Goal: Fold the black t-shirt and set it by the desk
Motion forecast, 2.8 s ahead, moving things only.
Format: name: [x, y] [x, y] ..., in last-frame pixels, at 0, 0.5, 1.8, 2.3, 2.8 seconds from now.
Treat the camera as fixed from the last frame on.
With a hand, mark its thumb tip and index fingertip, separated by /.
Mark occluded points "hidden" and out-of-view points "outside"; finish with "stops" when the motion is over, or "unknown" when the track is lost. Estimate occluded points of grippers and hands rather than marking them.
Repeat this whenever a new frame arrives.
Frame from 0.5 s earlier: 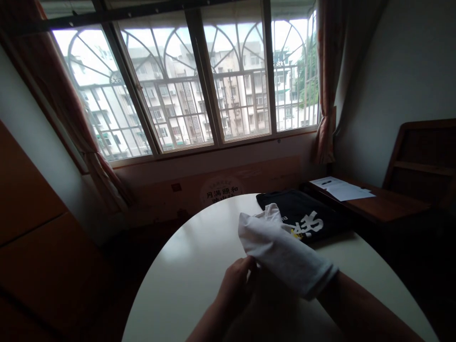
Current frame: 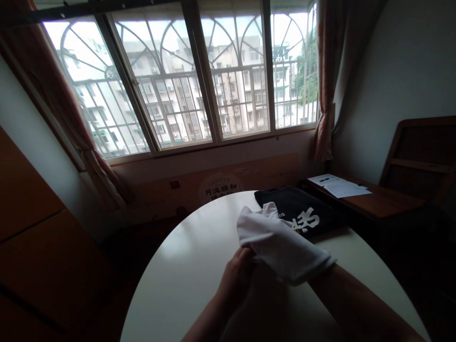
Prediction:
white t-shirt: [279, 246] [240, 259] [234, 238] [258, 248] [249, 303]
left hand: [256, 263]/[258, 258] [215, 238]/[222, 247] [180, 230]/[186, 230] [143, 242]/[147, 242] [213, 243]/[209, 244]

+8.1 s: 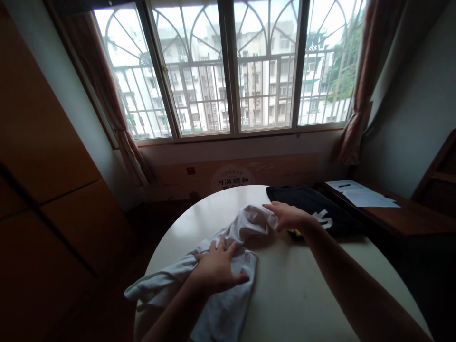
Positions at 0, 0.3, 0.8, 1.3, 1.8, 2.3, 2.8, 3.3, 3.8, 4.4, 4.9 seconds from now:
white t-shirt: hidden [213, 270] [213, 260] [209, 256] [216, 247] [195, 247] [193, 238] [185, 234] [179, 232] [173, 257] [173, 257]

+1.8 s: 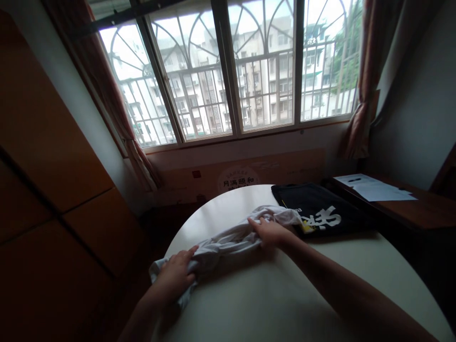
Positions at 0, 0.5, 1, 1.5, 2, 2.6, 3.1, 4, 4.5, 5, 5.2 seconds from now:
white t-shirt: [221, 247] [201, 248] [199, 239] [192, 236] [186, 234] [181, 257] stops
black printed t-shirt: [322, 209] [322, 209] [322, 209] [322, 209] [322, 209] [322, 209] [322, 209] [312, 208] [287, 242] [270, 243] [270, 246]
plain black garment: hidden hidden hidden hidden hidden hidden hidden hidden [320, 294] [282, 314] [282, 314]
left hand: [188, 277]/[196, 248] [188, 273]/[190, 254] [193, 260]/[190, 239] unknown
right hand: [263, 250]/[248, 220] [224, 216]/[220, 209] [232, 250]/[220, 227] [270, 256]/[261, 256] [270, 255]/[263, 256] [270, 255]/[264, 256] [283, 236]/[275, 232] [308, 210]/[301, 206] [308, 206]/[300, 210] [275, 241]/[272, 233] [275, 246]/[273, 233]

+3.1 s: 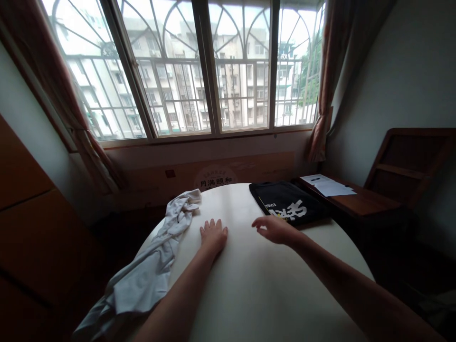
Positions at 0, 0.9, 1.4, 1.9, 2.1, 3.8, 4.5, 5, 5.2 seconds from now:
black printed t-shirt: [289, 204] [283, 198] [263, 228] [248, 230] [248, 235] [259, 253] [240, 200] [222, 242] [221, 248]
plain black garment: hidden hidden [294, 273] [262, 298] stops
left hand: [225, 228]/[221, 222] [231, 226]/[232, 217] [237, 223]/[239, 227] [234, 211]/[240, 216] [254, 231]/[248, 223] [251, 246]/[254, 233] [166, 193]/[171, 196] [223, 261]/[227, 240] [218, 236]/[224, 232]
right hand: [260, 229]/[253, 227] [282, 203]/[276, 201] [282, 199]/[276, 204] [255, 233]/[251, 227] [254, 239]/[251, 228] [277, 207]/[278, 210] [314, 188]/[314, 190] [266, 262]/[260, 256] [268, 267]/[259, 257]

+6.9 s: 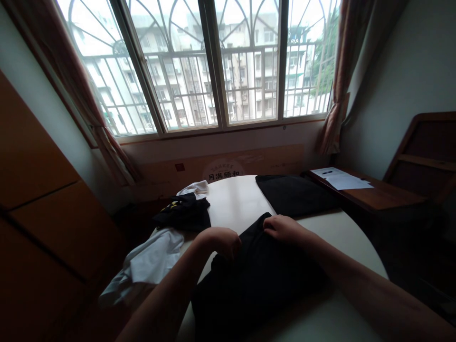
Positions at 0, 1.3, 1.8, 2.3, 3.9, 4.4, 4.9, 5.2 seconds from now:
plain black garment: [258, 276] [255, 264] [259, 189] [261, 240] hidden hidden [169, 219] [167, 220]
plain black garment: [297, 195] [297, 195] [297, 195] [297, 195] [297, 195] [297, 195] [297, 195] [306, 186]
left hand: [229, 266]/[233, 260] [245, 203]/[242, 202] [167, 191]/[161, 189] [224, 208]/[218, 214] unknown
right hand: [267, 232]/[265, 233] [250, 248]/[244, 231] [317, 181]/[318, 178] [277, 222]/[269, 208] [278, 201]/[276, 192] [290, 194]/[294, 176] [278, 209]/[280, 196] [283, 207]/[281, 206]

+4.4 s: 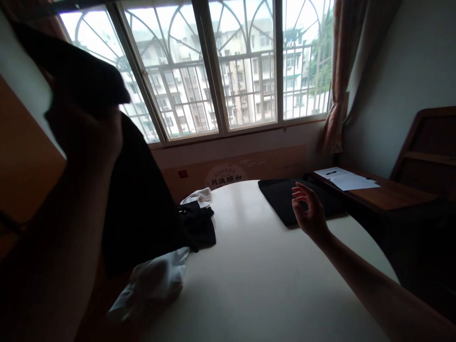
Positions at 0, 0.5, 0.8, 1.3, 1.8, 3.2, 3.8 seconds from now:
plain black garment: [299, 200] [299, 200] [304, 198] [310, 211] [256, 227] [246, 237] [251, 244]
right hand: [294, 201]/[296, 183] [282, 215]/[284, 201] [287, 212]/[285, 211] [338, 182]/[312, 183] [295, 194]/[289, 195] [256, 285]/[239, 234] [278, 206]/[273, 197]

